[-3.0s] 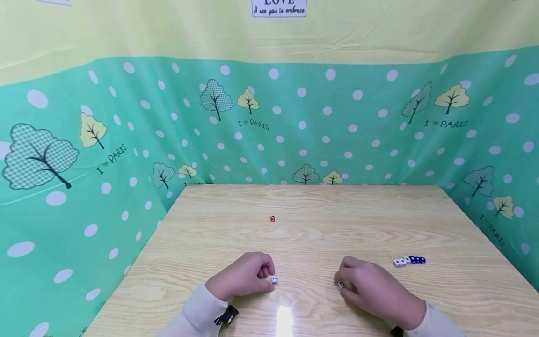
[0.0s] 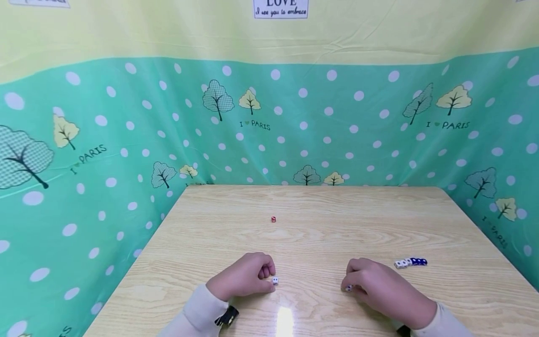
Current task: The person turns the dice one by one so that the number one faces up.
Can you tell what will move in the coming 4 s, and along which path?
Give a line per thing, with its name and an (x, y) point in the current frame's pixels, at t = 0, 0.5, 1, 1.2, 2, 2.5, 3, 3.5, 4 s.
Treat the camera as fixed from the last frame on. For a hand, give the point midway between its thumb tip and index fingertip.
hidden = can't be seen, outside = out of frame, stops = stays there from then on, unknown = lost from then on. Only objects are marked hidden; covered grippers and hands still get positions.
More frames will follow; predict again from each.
white die: (349, 287) (347, 287) (347, 286) (347, 289) (348, 289) (349, 289) (362, 276) (387, 262) (412, 255)
right hand: (345, 295) (344, 293) (344, 292) (344, 294) (343, 293) (345, 296) (358, 281) (384, 266) (410, 259)

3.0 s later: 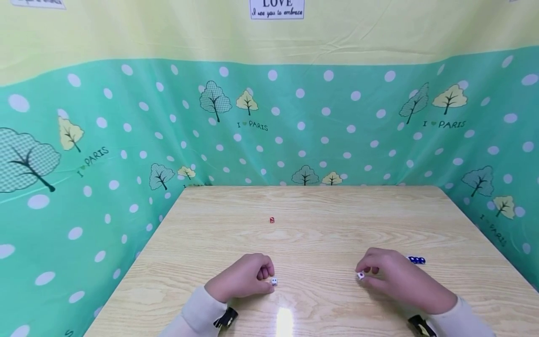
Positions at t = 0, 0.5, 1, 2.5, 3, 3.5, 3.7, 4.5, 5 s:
white die: (360, 275) (385, 261) (411, 254) (428, 259) stops
right hand: (357, 281) (382, 265) (409, 258) (426, 263) (426, 263) (419, 259) (406, 252) (331, 247) (305, 239)

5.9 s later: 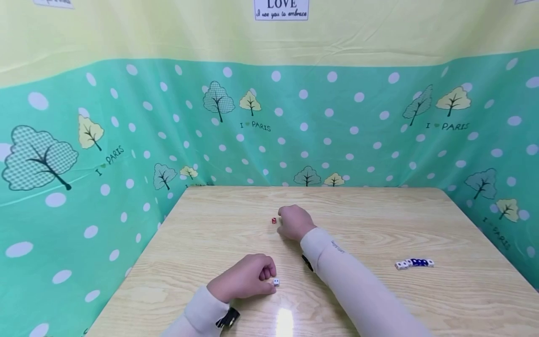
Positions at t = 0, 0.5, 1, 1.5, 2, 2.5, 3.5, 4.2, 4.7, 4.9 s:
red die: (274, 221) (274, 221) (278, 227) (291, 239) (310, 254) (327, 275) (332, 281) stops
right hand: (277, 226) (273, 229) (279, 233) (291, 243) (310, 260) (326, 280) (326, 288) (328, 285) stops

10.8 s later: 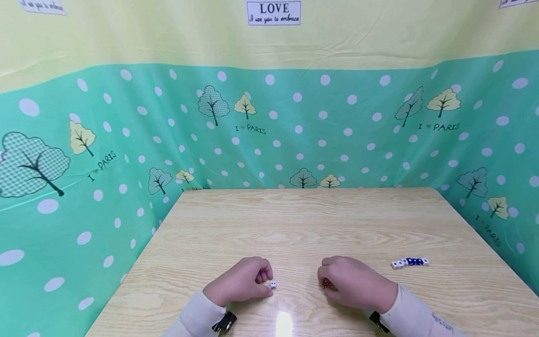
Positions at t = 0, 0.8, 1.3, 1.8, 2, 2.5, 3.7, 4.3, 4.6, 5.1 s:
red die: (325, 284) (320, 286) (320, 286) (322, 286) (322, 287) (323, 285) (359, 276) (373, 272) (380, 271) (385, 269)
right hand: (322, 292) (318, 292) (319, 290) (320, 291) (320, 292) (322, 291) (357, 282) (372, 280) (379, 279) (385, 276)

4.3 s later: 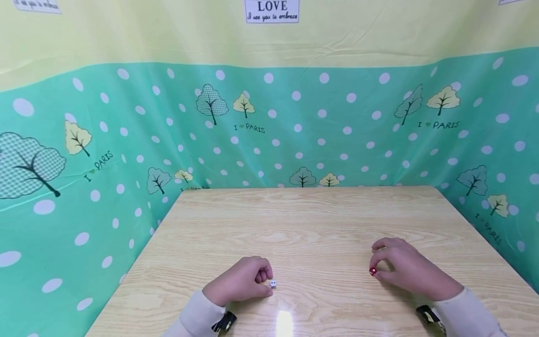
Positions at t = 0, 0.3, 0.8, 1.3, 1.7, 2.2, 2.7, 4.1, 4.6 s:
red die: (373, 271) (380, 270) (385, 267) (388, 265) stops
right hand: (372, 278) (379, 278) (385, 274) (388, 272) (389, 271) (390, 271) (391, 271) (429, 264) (428, 264)

